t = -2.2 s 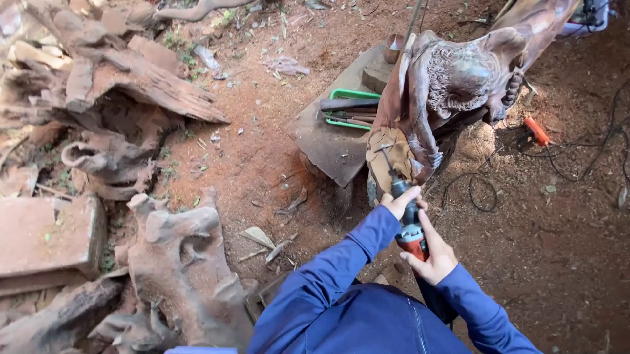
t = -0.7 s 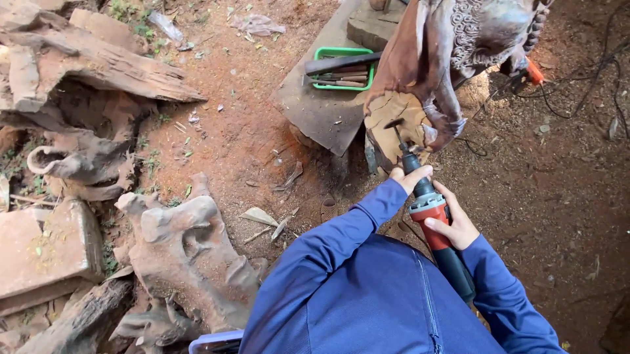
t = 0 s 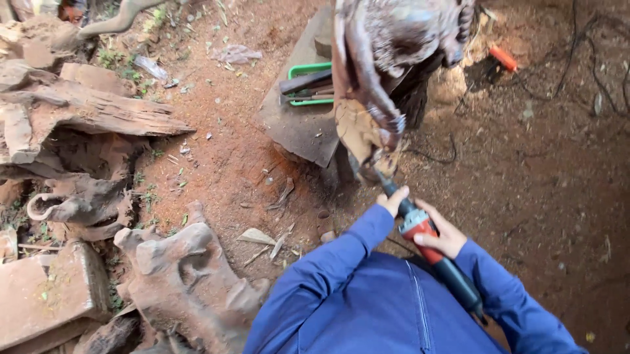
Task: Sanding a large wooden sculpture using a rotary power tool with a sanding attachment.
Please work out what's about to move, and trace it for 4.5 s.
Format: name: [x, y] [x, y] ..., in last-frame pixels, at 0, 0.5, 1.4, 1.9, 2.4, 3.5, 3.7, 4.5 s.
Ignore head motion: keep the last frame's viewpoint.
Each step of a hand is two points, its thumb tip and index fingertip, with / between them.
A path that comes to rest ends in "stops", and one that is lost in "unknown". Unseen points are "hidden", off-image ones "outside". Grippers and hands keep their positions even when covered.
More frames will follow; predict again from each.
orange and black rotary sanding tool: [417, 226] [536, 247] [586, 26] outside outside [571, 0] [569, 22] [571, 10]
left hand: [415, 189]/[399, 200] [528, 206]/[519, 213] [538, 18]/[512, 3] outside outside [518, 2]/outside [529, 0]/outside outside
right hand: [411, 240]/[414, 199] [540, 262]/[536, 218] [602, 46]/[559, 7] outside outside [595, 16]/outside [591, 42]/outside [582, 32]/outside

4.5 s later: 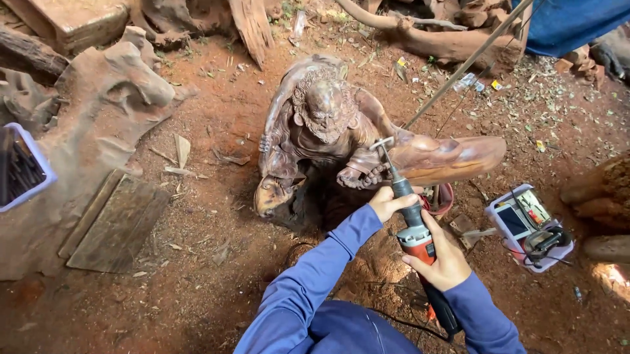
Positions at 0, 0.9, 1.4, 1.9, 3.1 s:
orange and black rotary sanding tool: [416, 241] [430, 232] [436, 229] [439, 211] [381, 336]
left hand: [416, 198]/[423, 190] [422, 190]/[422, 181] [426, 189]/[429, 178] [424, 172]/[428, 164] [397, 291]/[396, 295]
right hand: [406, 260]/[425, 211] [423, 252]/[433, 201] [429, 250]/[437, 198] [436, 235]/[437, 180] outside/[401, 319]

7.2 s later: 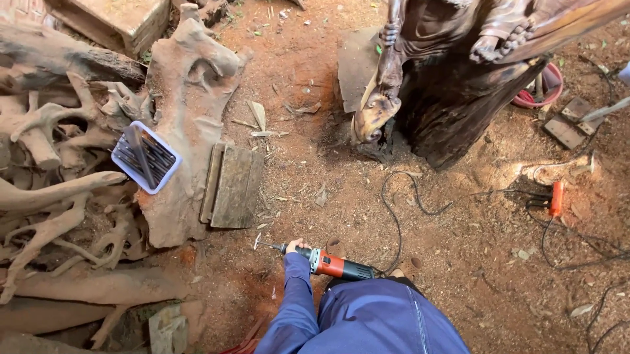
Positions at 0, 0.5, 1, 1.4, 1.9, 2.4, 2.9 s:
orange and black rotary sanding tool: [321, 263] [293, 263] [283, 250] [289, 208] [281, 181] [257, 173] [269, 173]
left hand: [303, 234]/[302, 238] [276, 237]/[277, 239] [262, 232]/[259, 238] [268, 185]/[267, 191] [275, 152]/[271, 157] [252, 145]/[247, 149] [267, 143]/[262, 148]

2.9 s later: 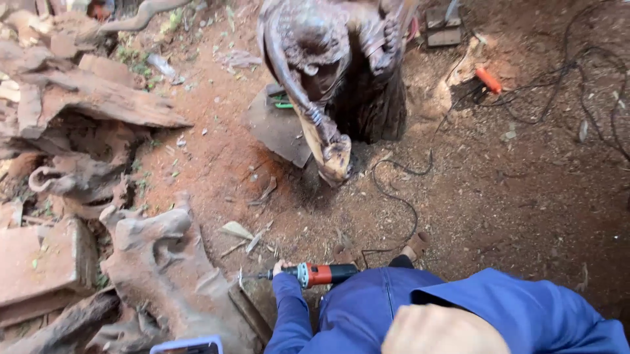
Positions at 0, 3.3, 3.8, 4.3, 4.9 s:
orange and black rotary sanding tool: [308, 275] hidden [542, 239] [520, 242] [522, 244]
left hand: [282, 255]/[283, 263] [369, 218]/[367, 221] [437, 214]/[430, 212] [413, 227]/[414, 228] [424, 246]/[418, 249]

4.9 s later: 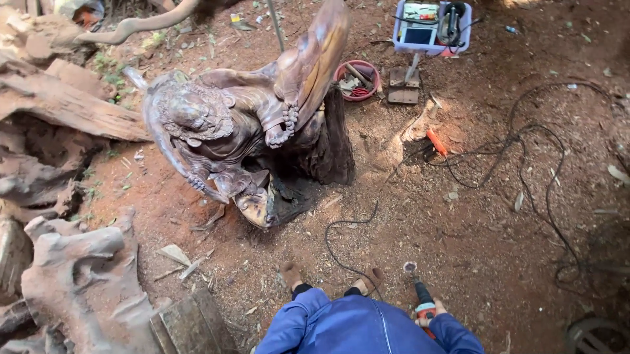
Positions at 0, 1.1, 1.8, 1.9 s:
orange and black rotary sanding tool: [426, 310] [452, 143] [448, 127] [443, 126]
left hand: [329, 300]/[324, 303] [405, 124]/[410, 113] [394, 106]/[402, 98] [393, 108]/[400, 99]
right hand: [420, 310]/[433, 295] [459, 168]/[439, 103] [463, 133]/[430, 92] [460, 134]/[427, 92]

